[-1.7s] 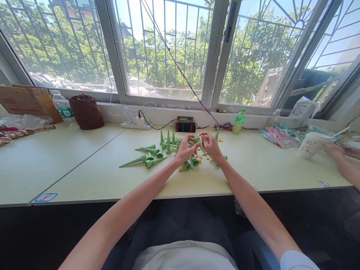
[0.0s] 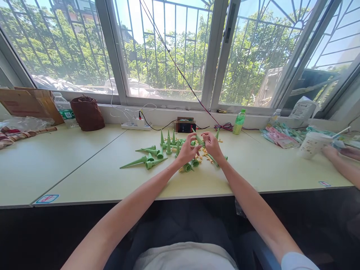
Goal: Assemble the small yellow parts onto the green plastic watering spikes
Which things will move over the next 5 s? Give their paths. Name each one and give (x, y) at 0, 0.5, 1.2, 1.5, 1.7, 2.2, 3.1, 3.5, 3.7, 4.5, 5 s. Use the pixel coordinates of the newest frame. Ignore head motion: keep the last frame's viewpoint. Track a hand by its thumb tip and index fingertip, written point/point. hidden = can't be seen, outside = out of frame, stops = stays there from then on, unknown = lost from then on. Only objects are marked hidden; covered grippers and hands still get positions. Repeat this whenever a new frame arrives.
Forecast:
left hand: (204, 146)/(198, 135) (201, 148)/(199, 133) (198, 146)/(201, 141) (199, 141)/(198, 137) (198, 137)/(198, 141) (200, 139)/(198, 139) (197, 137)/(196, 138) (196, 135)/(197, 140) (199, 138)/(198, 138) (200, 139)/(201, 140) (202, 144)/(201, 137)

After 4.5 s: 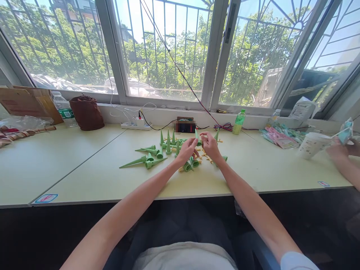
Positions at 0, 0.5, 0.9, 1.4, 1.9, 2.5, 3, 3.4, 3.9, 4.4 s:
left hand: (200, 139)/(200, 140) (201, 144)/(200, 137) (195, 137)/(195, 141) (194, 134)/(195, 142) (196, 135)/(196, 141) (198, 137)/(196, 141) (201, 141)/(196, 139) (201, 141)/(197, 139) (199, 138)/(196, 142) (197, 141)/(194, 144)

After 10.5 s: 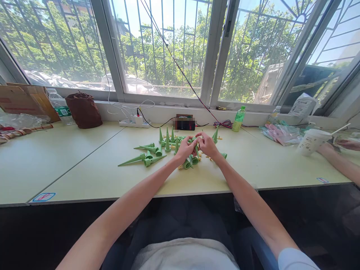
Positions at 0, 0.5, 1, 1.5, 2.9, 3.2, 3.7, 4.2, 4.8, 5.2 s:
green plastic watering spike: (195, 145) (195, 145) (195, 145) (196, 145) (196, 140) (195, 140) (197, 138) stops
left hand: (200, 138)/(196, 140) (200, 139)/(196, 141) (201, 139)/(196, 141) (201, 139)/(196, 141) (194, 132)/(194, 139) (191, 131)/(195, 142) (196, 133)/(195, 137) (202, 142)/(195, 130) (199, 140)/(198, 132) (196, 133)/(196, 140)
right hand: (198, 138)/(195, 138) (199, 138)/(195, 138) (199, 139)/(195, 139) (199, 139)/(195, 139) (200, 132)/(199, 133) stops

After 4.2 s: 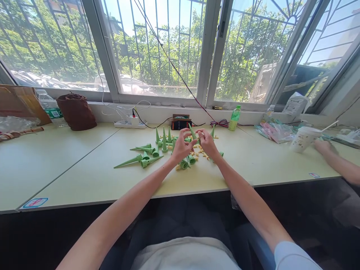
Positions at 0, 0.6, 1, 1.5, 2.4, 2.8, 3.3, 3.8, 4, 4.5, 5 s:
green plastic watering spike: (193, 135) (195, 136) (193, 136) (193, 138) (192, 140) (189, 142) (191, 140) (190, 138) (189, 138) (194, 138) (195, 138)
left hand: (198, 142)/(191, 130) (196, 140)/(195, 132) (193, 133)/(193, 140) (192, 136)/(189, 139) (197, 142)/(194, 136) (193, 134)/(188, 136) (196, 138)/(191, 135) (186, 130)/(188, 138) (186, 130)/(189, 140) (193, 132)/(191, 136) (197, 137)/(191, 129)

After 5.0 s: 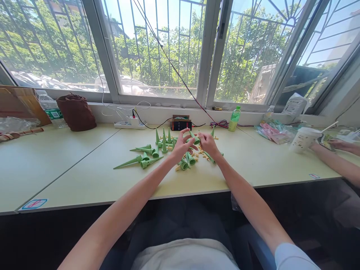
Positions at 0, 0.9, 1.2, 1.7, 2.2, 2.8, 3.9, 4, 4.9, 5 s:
left hand: (197, 138)/(191, 130) (193, 133)/(197, 134) (191, 132)/(196, 134) (190, 131)/(197, 135) (191, 131)/(199, 137) (192, 132)/(198, 143) (191, 131)/(197, 143) (192, 131)/(197, 143) (191, 132)/(200, 143) (191, 132)/(200, 142)

